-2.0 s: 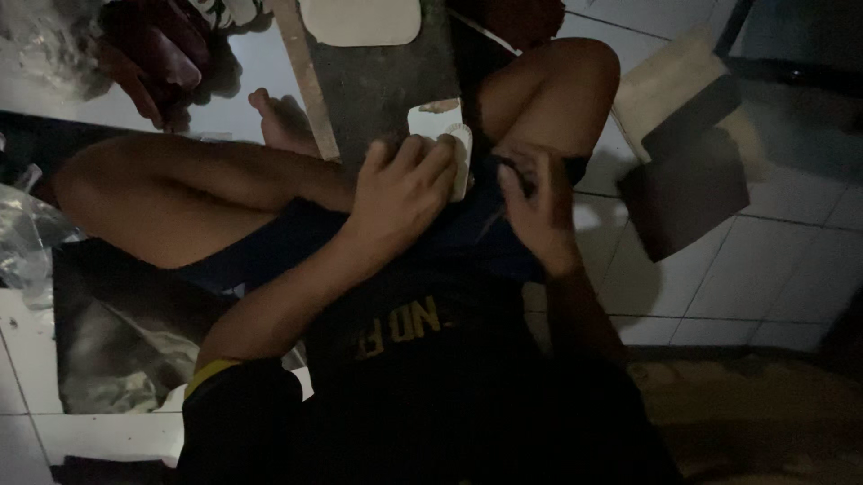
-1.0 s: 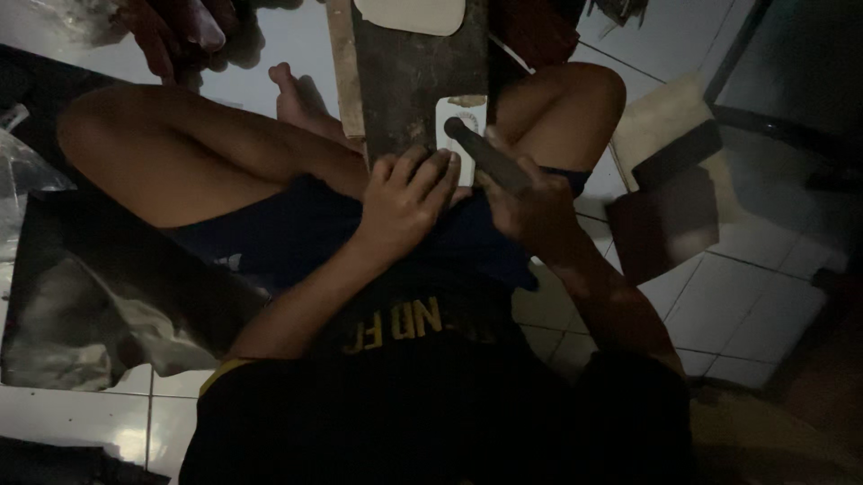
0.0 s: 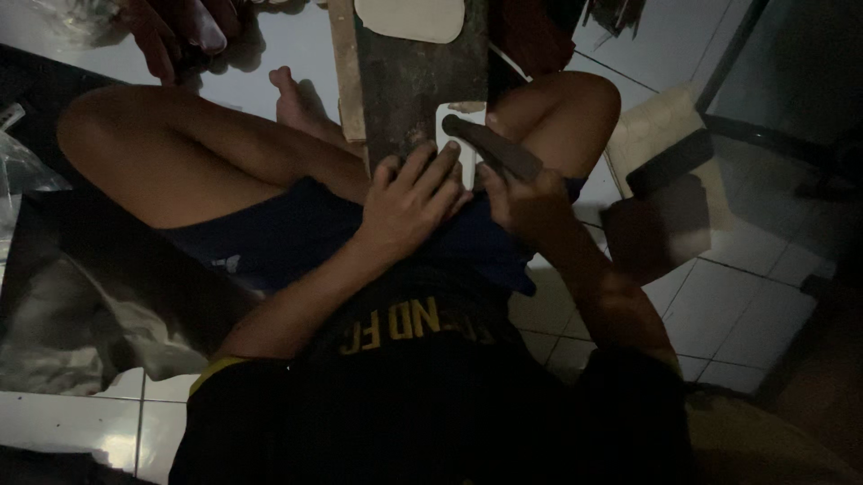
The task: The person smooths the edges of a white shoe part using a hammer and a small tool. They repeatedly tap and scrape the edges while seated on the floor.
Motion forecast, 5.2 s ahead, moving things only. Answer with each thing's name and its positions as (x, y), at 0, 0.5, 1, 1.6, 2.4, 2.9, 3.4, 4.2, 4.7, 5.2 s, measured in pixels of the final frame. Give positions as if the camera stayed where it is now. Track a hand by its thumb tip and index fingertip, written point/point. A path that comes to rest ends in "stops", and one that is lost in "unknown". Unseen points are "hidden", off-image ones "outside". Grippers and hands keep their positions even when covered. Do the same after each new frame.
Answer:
small dark hammer: (496, 148) (531, 137) (525, 125) (531, 154) (524, 146) (498, 174) (494, 180) hidden hidden hidden
white oval shoe part with folded edges: (461, 152) (463, 155) (459, 152) (459, 150) (444, 114) (444, 115) (448, 123) (427, 185) hidden hidden
left hand: (464, 188)/(450, 179) (465, 187)/(453, 172) (469, 189)/(454, 171) (469, 187)/(455, 169) (452, 176)/(443, 130) (453, 181)/(445, 132) (443, 173)/(443, 125) (408, 211)/(436, 198) unknown
right hand: (487, 170)/(496, 141) (512, 154)/(518, 131) (508, 158)/(511, 156) (510, 168)/(507, 144) (507, 173)/(510, 151) (492, 188)/(500, 153) (487, 192)/(489, 173) (526, 246)/(539, 245) (508, 249)/(528, 237) (505, 259)/(519, 240)

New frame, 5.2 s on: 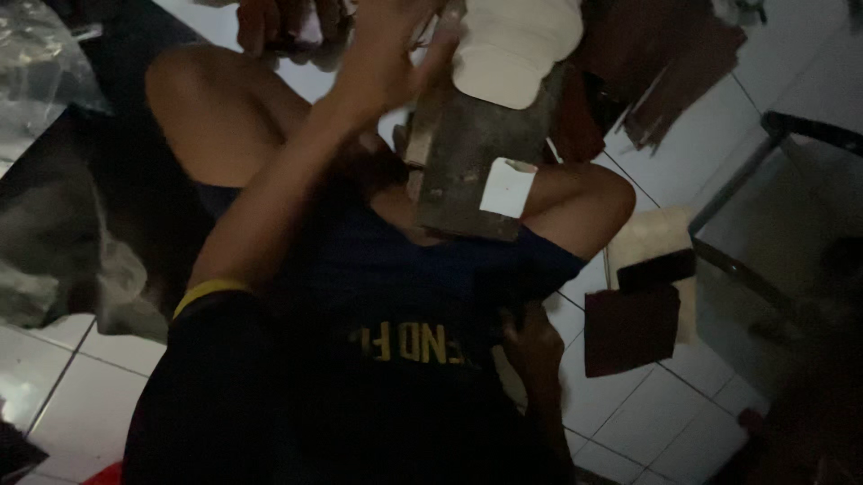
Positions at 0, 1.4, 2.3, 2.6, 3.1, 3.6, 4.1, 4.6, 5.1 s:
white oblong shoe part: hidden (504, 208) (532, 214) (528, 219) (537, 214) (522, 229) (522, 232) stops
left hand: (447, 38)/(446, 7) (483, 211)/(503, 193) (501, 222)/(515, 211) (498, 224)/(514, 213) (508, 218)/(526, 211) (508, 211)/(512, 200) (511, 220)/(508, 202) stops
right hand: (505, 315)/(524, 301) (514, 214)/(520, 195) (529, 197)/(525, 200) (537, 198)/(529, 197) (549, 195)/(564, 185) (519, 214)/(527, 221) stops

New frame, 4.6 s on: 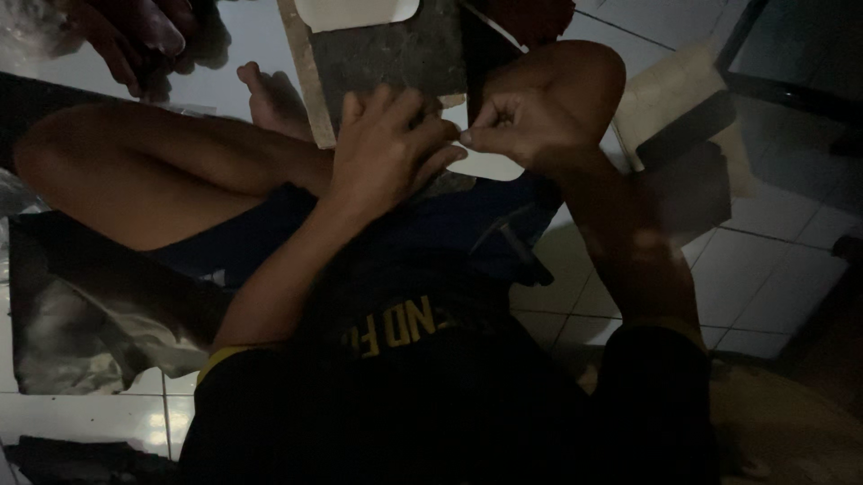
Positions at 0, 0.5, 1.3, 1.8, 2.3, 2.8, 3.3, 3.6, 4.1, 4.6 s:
white oblong shoe part: (481, 160) (484, 163) (483, 172) (476, 176) (472, 179) (465, 180) (462, 181) (461, 183) (454, 182) (444, 171)

